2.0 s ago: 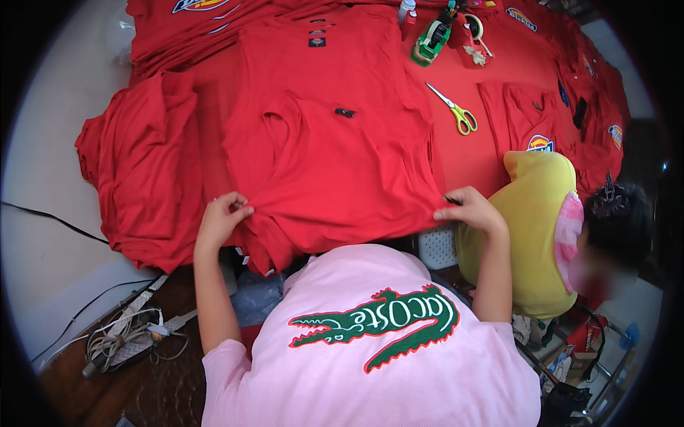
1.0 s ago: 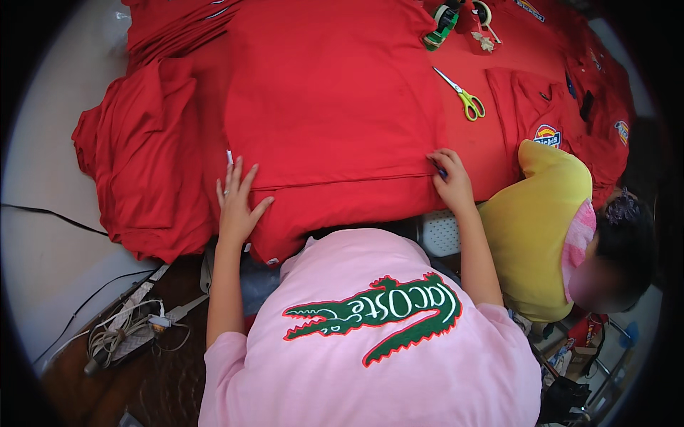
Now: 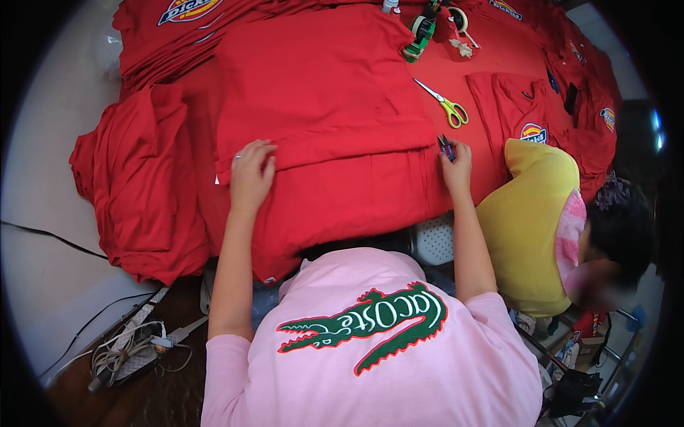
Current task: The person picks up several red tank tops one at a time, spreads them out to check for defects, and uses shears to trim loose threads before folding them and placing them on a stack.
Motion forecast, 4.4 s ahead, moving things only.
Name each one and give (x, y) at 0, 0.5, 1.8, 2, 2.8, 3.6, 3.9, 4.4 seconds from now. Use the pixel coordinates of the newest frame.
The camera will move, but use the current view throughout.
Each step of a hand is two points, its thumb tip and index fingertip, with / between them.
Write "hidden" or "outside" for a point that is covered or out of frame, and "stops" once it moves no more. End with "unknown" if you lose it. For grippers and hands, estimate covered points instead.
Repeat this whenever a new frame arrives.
red tank top: (321, 96) (315, 89) (309, 161) (290, 151) (297, 141) outside outside hidden
left hand: (270, 157)/(270, 147) (314, 153)/(312, 150) (255, 175)/(252, 126) (291, 181)/(288, 171) (88, 195)/(108, 170) unknown
right hand: (442, 150)/(449, 139) (341, 128)/(344, 119) (371, 121)/(348, 115) (368, 105)/(275, 107) (508, 90)/(497, 83) unknown

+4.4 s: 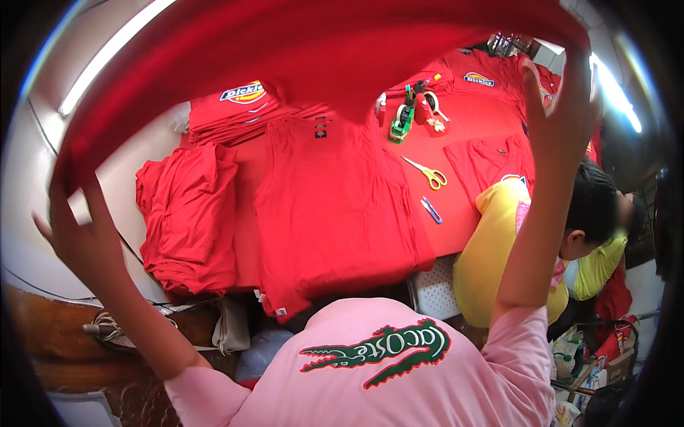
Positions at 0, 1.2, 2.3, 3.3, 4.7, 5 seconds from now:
red tank top: (315, 43) (335, 218) (331, 229) (332, 226) (325, 220) (324, 220)
blue thread snips: (432, 210) (432, 210) (426, 206) hidden (405, 192) (397, 192)
left hand: (90, 178)/(71, 162) (269, 293)/(261, 293) (253, 266)/(250, 264) (369, 199)/(362, 198) (382, 204)/(385, 205) (382, 204)/(386, 205)
right hand: (519, 66)/(550, 34) (424, 264)/(431, 260) (428, 215)/(434, 207) (401, 185)/(402, 186) (401, 201)/(406, 197) (393, 206)/(397, 201)

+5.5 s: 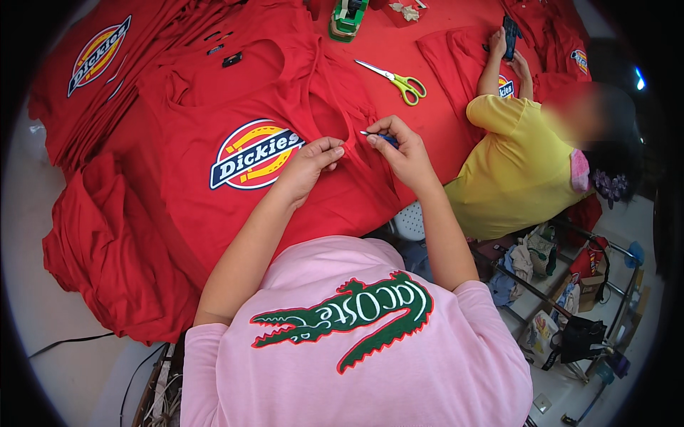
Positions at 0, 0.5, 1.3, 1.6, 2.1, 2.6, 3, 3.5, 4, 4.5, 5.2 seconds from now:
red tank top: (262, 187) (262, 186) (272, 196) (273, 195) (277, 204) (296, 184) (307, 170) (310, 168) (295, 181) (320, 231) (341, 254)
blue thread snips: (383, 138) (370, 151) hidden hidden (263, 142) (305, 133) (347, 120) (397, 107) (417, 110) (400, 161) (409, 199)
left hand: (342, 150)/(347, 148) (341, 150)/(347, 149) (195, 243)/(193, 239) (246, 294)/(229, 292) (264, 299)/(252, 300) (320, 300)/(317, 299) (282, 235)/(256, 219) (280, 209)/(258, 185) (189, 222)/(183, 228) (258, 277)/(248, 267) (314, 300)/(312, 293)
right hand: (369, 143)/(371, 136) (359, 154)/(361, 147) (321, 111)/(328, 96) (200, 177)/(191, 168) (257, 149)/(252, 144) (310, 135)/(295, 125) (307, 206)/(280, 197) (375, 114)/(375, 99) (397, 123)/(403, 119) (383, 173)/(384, 168) (372, 257)/(371, 242)

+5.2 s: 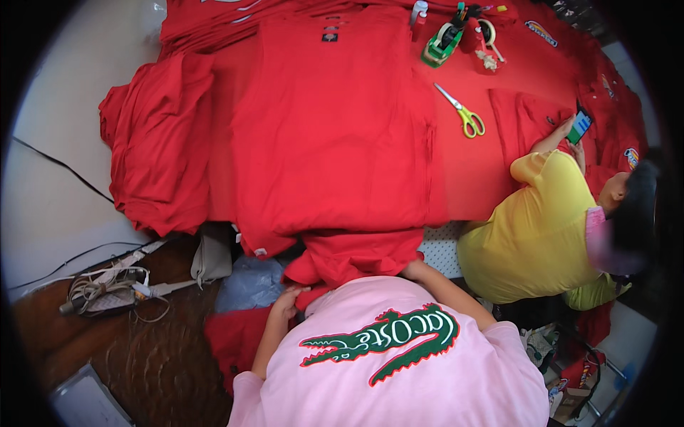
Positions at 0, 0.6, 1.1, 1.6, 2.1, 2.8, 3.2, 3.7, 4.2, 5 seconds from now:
red tank top: (353, 258) (350, 250) (344, 163) (333, 147) (336, 139) (335, 133) (336, 137) (335, 138) (324, 120) (318, 117)
blue thread snips: (438, 214) (432, 247) (533, 117) (418, 60) (419, 66) (424, 66) (429, 76) (425, 71) (428, 49) (435, 72)
left hand: (307, 287)/(308, 282) (262, 275)/(284, 270) (95, 169)/(169, 116) (231, 54)/(276, 59) (227, 57)/(274, 63) (237, 49)/(285, 53) (237, 52)/(283, 53) (237, 52)/(284, 53) (204, 40)/(271, 35) (317, 138)/(335, 86)
right hand: (381, 269)/(386, 257) (421, 259)/(428, 255) (519, 115)/(499, 103) (415, 45)/(422, 55) (415, 58)/(415, 61) (423, 61)/(418, 55) (428, 69)/(415, 67) (425, 66)/(418, 60) (423, 59)/(420, 41) (325, 149)/(332, 102)

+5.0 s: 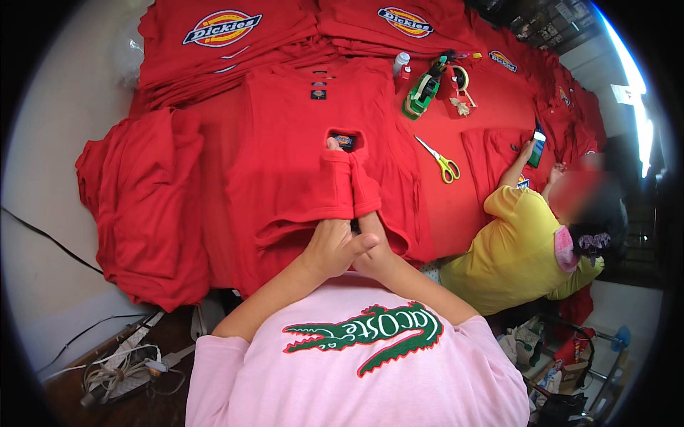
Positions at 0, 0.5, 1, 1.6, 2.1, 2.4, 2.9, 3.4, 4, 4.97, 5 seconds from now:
red tank top: (340, 197) (334, 209) (339, 231) (333, 230) (340, 227) (336, 227) (330, 215) (335, 221) (345, 237) (350, 231) (347, 221)
blue thread snips: (432, 142) (435, 155) (434, 179) (434, 201) stops
left hand: (366, 235)/(353, 166) (239, 140)/(256, 136) (267, 262)/(265, 247) (318, 209)/(310, 180) (276, 238)/(272, 209) (263, 258)/(261, 237) (235, 142)/(229, 129) (256, 249)/(252, 239) (230, 263)/(221, 256) (129, 186)/(124, 168) (117, 169)/(116, 153)
right hand: (345, 225)/(349, 181) (433, 141)/(419, 115) (441, 196)/(433, 187) (341, 210)/(343, 179) (414, 218)/(419, 201) (416, 227)/(419, 224) (424, 140)/(422, 136) (416, 217)/(425, 216) (445, 231)/(453, 225) (521, 138)/(515, 110) (525, 123)/(520, 95)

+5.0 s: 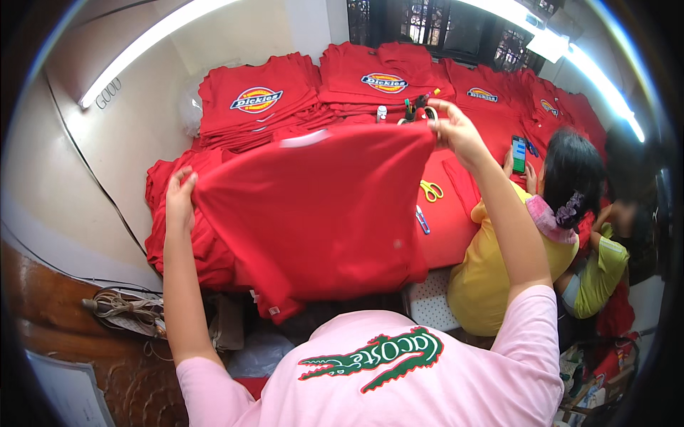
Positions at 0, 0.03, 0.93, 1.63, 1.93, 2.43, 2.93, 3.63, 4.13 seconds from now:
red tank top: (321, 208) (318, 201) (328, 228) (331, 228) (331, 228) (329, 225) (329, 225) (312, 150) (367, 37)
left hand: (193, 174)/(191, 166) (188, 163)/(188, 156) (250, 257)/(246, 251) (299, 191)/(293, 173) (252, 199)/(253, 194) (260, 249)/(255, 253) (262, 277)/(258, 270) (193, 125)/(188, 119) (287, 68)/(290, 64)
right hand: (434, 122)/(430, 108) (433, 110)/(429, 96) (409, 216)/(411, 207) (364, 191)/(370, 169) (392, 199)/(397, 187) (408, 211)/(415, 213) (402, 247)/(405, 240) (391, 72)/(389, 66) (445, 39)/(442, 34)

